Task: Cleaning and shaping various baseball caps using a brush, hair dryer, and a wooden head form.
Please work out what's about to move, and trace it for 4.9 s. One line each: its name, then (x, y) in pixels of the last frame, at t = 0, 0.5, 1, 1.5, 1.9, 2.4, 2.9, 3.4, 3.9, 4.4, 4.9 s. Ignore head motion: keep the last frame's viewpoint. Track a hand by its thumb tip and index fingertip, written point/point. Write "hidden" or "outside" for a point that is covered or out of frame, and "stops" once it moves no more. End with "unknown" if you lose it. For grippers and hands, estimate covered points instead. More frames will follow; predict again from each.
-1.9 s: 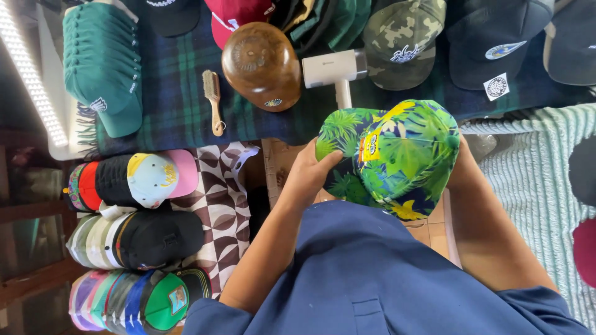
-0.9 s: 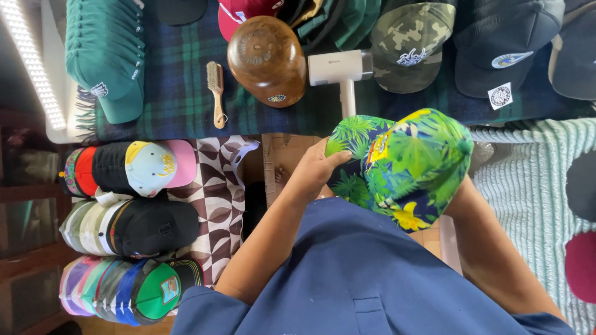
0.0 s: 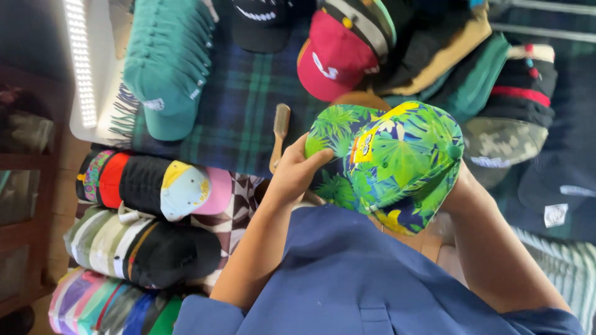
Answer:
green tropical-print baseball cap: (386, 163) (317, 45) (331, 47) (357, 161) (362, 177) (356, 163) (357, 163) (360, 162) (361, 159) (357, 150) (358, 134)
left hand: (340, 151)/(337, 140) (277, 84)/(272, 77) (304, 86)/(297, 82) (314, 146)/(323, 138) (321, 167)/(325, 165) (315, 150)/(318, 150) (344, 143)/(316, 132) (360, 139)/(319, 127) (365, 123)/(326, 109) (339, 107)/(336, 93) (318, 87)/(343, 88)
right hand: (444, 157)/(419, 144) (366, 50)/(360, 64) (401, 55)/(373, 41) (407, 143)/(380, 141) (414, 156)/(404, 150) (404, 142)/(401, 142) (402, 147)/(398, 148) (379, 143)/(401, 124) (376, 132)/(400, 111) (396, 118)/(395, 98) (403, 106)/(385, 97)

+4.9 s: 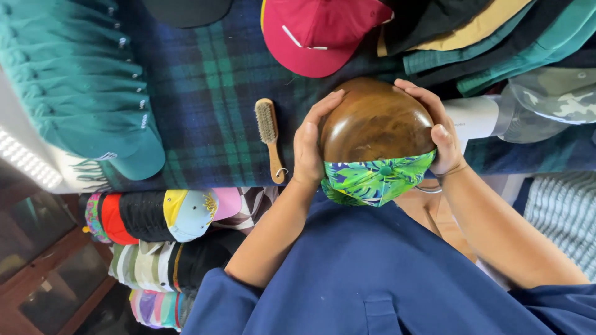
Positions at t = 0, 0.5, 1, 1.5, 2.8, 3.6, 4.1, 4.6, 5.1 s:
green tropical-print baseball cap: (376, 180) (376, 177) (375, 180) (378, 175) (312, 157) outside outside outside outside
red baseball cap with white logo: (319, 32) (319, 32) (319, 32) (319, 32) (319, 32) (319, 32) (319, 32) (319, 32) (311, 5)
left hand: (305, 124)/(340, 97) (306, 111)/(346, 90) (292, 102)/(335, 96) (283, 122)/(317, 112) (208, 179)/(241, 151) (148, 17)/(133, 7) (174, 4)/outside (171, 10)/outside (296, 46)/(279, 27)
right hand: (442, 126)/(408, 89) (446, 103)/(411, 92) (441, 100)/(418, 94) (453, 111)/(437, 126) (362, 123)/(321, 125) outside outside outside (344, 3)/outside

